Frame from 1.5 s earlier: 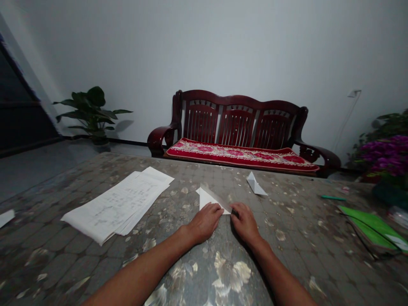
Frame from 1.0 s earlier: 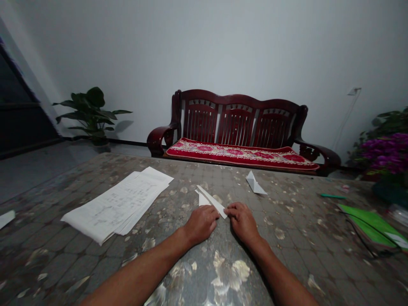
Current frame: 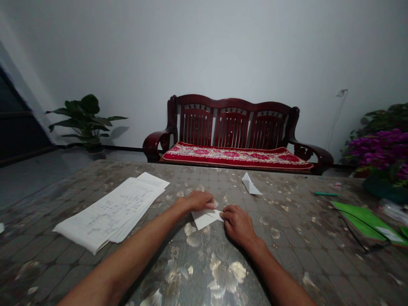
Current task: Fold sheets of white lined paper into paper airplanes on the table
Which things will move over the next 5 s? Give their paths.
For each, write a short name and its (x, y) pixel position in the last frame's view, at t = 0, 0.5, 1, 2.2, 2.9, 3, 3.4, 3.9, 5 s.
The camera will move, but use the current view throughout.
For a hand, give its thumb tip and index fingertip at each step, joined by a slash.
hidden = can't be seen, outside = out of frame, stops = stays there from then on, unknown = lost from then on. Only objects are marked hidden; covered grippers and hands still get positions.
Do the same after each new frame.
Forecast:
white paper folded into a flat triangle: (206, 218) (205, 229) (218, 215) (219, 203) (221, 202) stops
left hand: (213, 211)/(212, 207) (211, 221)/(209, 218) (217, 208)/(216, 209) (211, 221)/(212, 222) (207, 218)/(206, 221) (207, 217)/(206, 220) (207, 217)/(207, 217) (206, 229)/(210, 225) (203, 229)/(210, 224)
right hand: (228, 220)/(220, 220) (221, 217)/(219, 219) (229, 206)/(229, 202) (216, 216)/(218, 219) (215, 216)/(216, 220) (215, 215)/(217, 219) (215, 215)/(217, 217) (218, 214)/(217, 215) (217, 223)/(211, 219)

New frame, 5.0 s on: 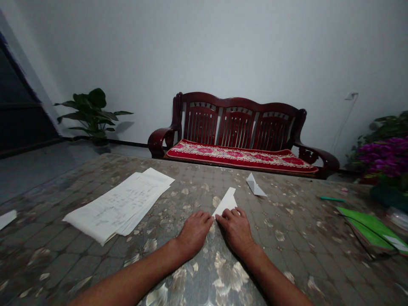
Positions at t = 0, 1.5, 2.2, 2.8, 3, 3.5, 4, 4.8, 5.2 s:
white paper folded into a flat triangle: (227, 203) (225, 200) (220, 210) (220, 209) (220, 208) (219, 197) (220, 198) (216, 198) (214, 197)
left hand: (208, 227)/(214, 222) (216, 203)/(218, 204) (209, 228)/(217, 216) (206, 224)/(214, 218) (205, 221)/(212, 218) (202, 208)/(204, 206) (211, 216)/(212, 209) (215, 220)/(220, 217) (217, 220)/(223, 214)
right hand: (221, 222)/(215, 217) (234, 203)/(229, 196) (231, 209)/(225, 209) (233, 214)/(225, 207) (233, 215)/(225, 205) (236, 207)/(237, 192) (220, 222)/(214, 205) (227, 219)/(218, 209) (231, 213)/(225, 202)

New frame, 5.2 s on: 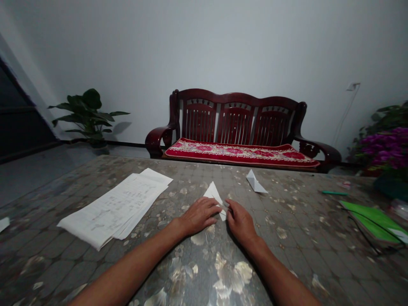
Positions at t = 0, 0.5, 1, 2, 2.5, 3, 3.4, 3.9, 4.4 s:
left hand: (216, 220)/(223, 213) (218, 213)/(223, 212) (216, 213)/(222, 212) (217, 213)/(223, 212) (220, 217)/(224, 215) (222, 212)/(222, 214) (221, 210)/(221, 212) (221, 211)/(221, 211) (220, 215)/(226, 214)
right hand: (231, 212)/(225, 200) (230, 217)/(225, 214) (225, 215)/(226, 218) (224, 215)/(224, 216) (227, 213)/(227, 216) (230, 211)/(230, 216) (232, 214)/(229, 215) (232, 214)/(230, 207) (233, 213)/(231, 205)

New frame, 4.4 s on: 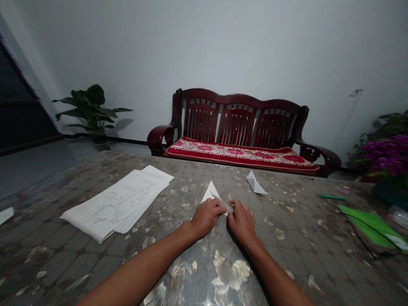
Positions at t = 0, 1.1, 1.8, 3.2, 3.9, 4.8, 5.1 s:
white paper folded into a flat triangle: (214, 197) (214, 200) (216, 201) (219, 207) (225, 207) stops
left hand: (219, 214)/(226, 214) (217, 216)/(218, 216) (211, 200)/(215, 195) (217, 214)/(218, 212) (210, 217)/(208, 222) (207, 213)/(209, 214) (205, 212)/(207, 215)
right hand: (233, 213)/(230, 204) (233, 219)/(228, 218) (232, 219)/(229, 222) (224, 210)/(222, 212) (221, 220)/(215, 219) (216, 224)/(212, 222) (215, 224)/(213, 222)

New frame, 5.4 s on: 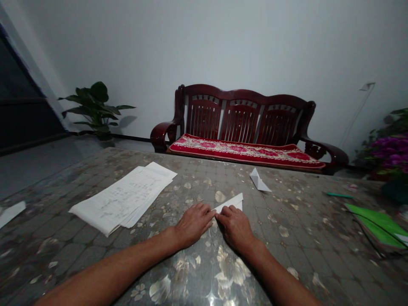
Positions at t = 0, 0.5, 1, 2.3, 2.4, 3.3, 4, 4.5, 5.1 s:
left hand: (211, 223)/(216, 215) (213, 225)/(214, 211) (209, 230)/(213, 214) (219, 217)/(219, 208) (220, 218)/(218, 212) (223, 203)/(223, 202) (223, 205)/(226, 209) (229, 205)/(232, 207) (231, 199)/(231, 201)
right hand: (220, 221)/(217, 219) (222, 220)/(217, 217) (222, 221)/(218, 216) (243, 205)/(244, 193) (240, 205)/(243, 192) (234, 206)/(235, 190) (239, 205)/(233, 197) (234, 208)/(235, 194) (233, 206)/(233, 201)

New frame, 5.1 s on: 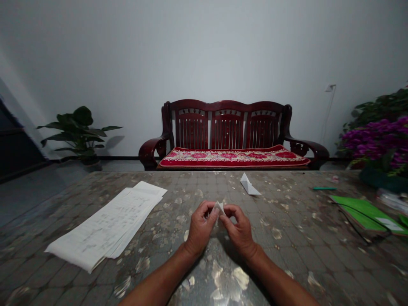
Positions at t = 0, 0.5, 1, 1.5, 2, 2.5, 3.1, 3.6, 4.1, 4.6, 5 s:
white paper folded into a flat triangle: (219, 209) (218, 208) (215, 214) (213, 210) (211, 209) (208, 209) (208, 215) (214, 224) (214, 226) (221, 232) (219, 228)
left hand: (218, 208)/(219, 210) (220, 208)/(217, 210) (216, 215)/(215, 216) (210, 214)/(207, 218) (211, 218)/(214, 217) (211, 219)/(212, 222) (207, 193)/(210, 199) (212, 213)/(219, 212) (213, 214)/(219, 211) (221, 225)/(221, 210) (221, 225)/(220, 211)
right hand: (222, 215)/(222, 210) (219, 214)/(222, 202) (220, 216)/(220, 205) (218, 220)/(213, 218) (218, 217)/(215, 218) (216, 219)/(212, 218) (219, 209)/(217, 214) (218, 209)/(217, 210) (220, 210)/(217, 207) (218, 208)/(216, 207) (222, 208)/(220, 202)

